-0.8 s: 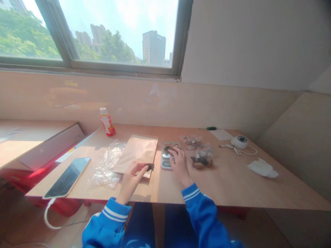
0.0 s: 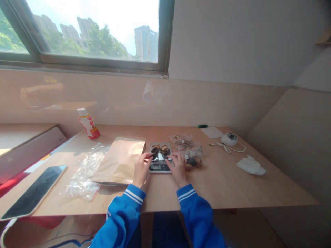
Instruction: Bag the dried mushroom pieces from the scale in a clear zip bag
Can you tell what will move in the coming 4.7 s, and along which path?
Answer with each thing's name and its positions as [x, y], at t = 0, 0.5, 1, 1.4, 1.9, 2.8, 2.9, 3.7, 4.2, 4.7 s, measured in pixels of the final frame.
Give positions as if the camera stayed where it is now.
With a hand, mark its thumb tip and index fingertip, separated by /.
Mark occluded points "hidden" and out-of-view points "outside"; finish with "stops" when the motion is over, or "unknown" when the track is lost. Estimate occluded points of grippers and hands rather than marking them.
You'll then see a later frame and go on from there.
brown kraft paper pouch: [122, 161] [122, 161] [122, 161] [122, 161] [122, 161] [121, 160] [122, 160] [125, 152] stops
left hand: [152, 157]/[154, 155] [150, 160]/[155, 154] [145, 160]/[149, 155] [146, 161]/[150, 159] [150, 160]/[153, 153] [121, 184]/[129, 172] [123, 183]/[130, 172] [135, 173]/[138, 168] [101, 167]/[103, 159] [99, 172]/[101, 165]
right hand: [167, 159]/[167, 157] [166, 158]/[164, 155] [172, 157]/[169, 152] [178, 156]/[174, 153] [174, 156]/[171, 153] [182, 158]/[180, 158] [181, 158]/[180, 158] [181, 158]/[179, 157] [176, 155]/[174, 153] [176, 155]/[174, 149]

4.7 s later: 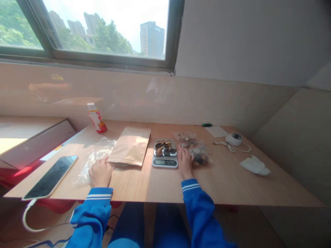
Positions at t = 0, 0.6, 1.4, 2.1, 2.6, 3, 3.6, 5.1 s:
clear zip bag: [96, 159] [90, 136] [140, 168] [151, 166] [158, 156] [155, 155] [152, 160] [151, 161]
pile of dried mushroom pieces: [164, 147] [164, 147] [164, 147] [164, 147] [164, 147] [164, 147] [156, 148] [161, 144]
left hand: [107, 163]/[108, 158] [102, 148]/[101, 145] [138, 188]/[142, 174] [136, 174]/[136, 166] [148, 159]/[149, 157] [145, 159]/[145, 157] [143, 156]/[144, 155] [142, 158]/[143, 157]
right hand: [180, 152]/[178, 146] [184, 152]/[180, 147] [153, 170]/[153, 176] [165, 166]/[165, 173] [168, 156]/[165, 150] [173, 152]/[168, 150] [159, 146]/[156, 143] [165, 143]/[161, 138]

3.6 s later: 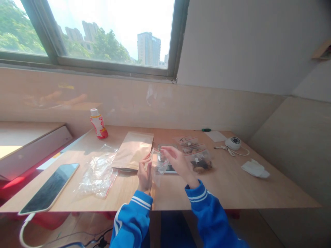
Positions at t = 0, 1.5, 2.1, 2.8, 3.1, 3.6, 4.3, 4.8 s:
clear zip bag: [160, 165] [159, 167] [159, 166] [157, 172] [157, 172] [166, 168] [170, 172] [171, 171]
pile of dried mushroom pieces: [163, 153] [166, 149] [171, 149] [157, 168] [158, 169] [165, 169] [170, 173] [171, 173]
left hand: [149, 162]/[150, 160] [148, 164]/[149, 163] [149, 163]/[149, 162] [148, 168]/[149, 165] [148, 168]/[147, 165] [152, 160]/[147, 153] [159, 162]/[158, 164] [160, 162]/[159, 163]
right hand: [167, 151]/[162, 148] [170, 148]/[166, 143] [172, 150]/[170, 147] [161, 155]/[157, 157] [158, 167]/[165, 155] [176, 161]/[169, 157] [184, 162]/[182, 163] [189, 162]/[185, 164]

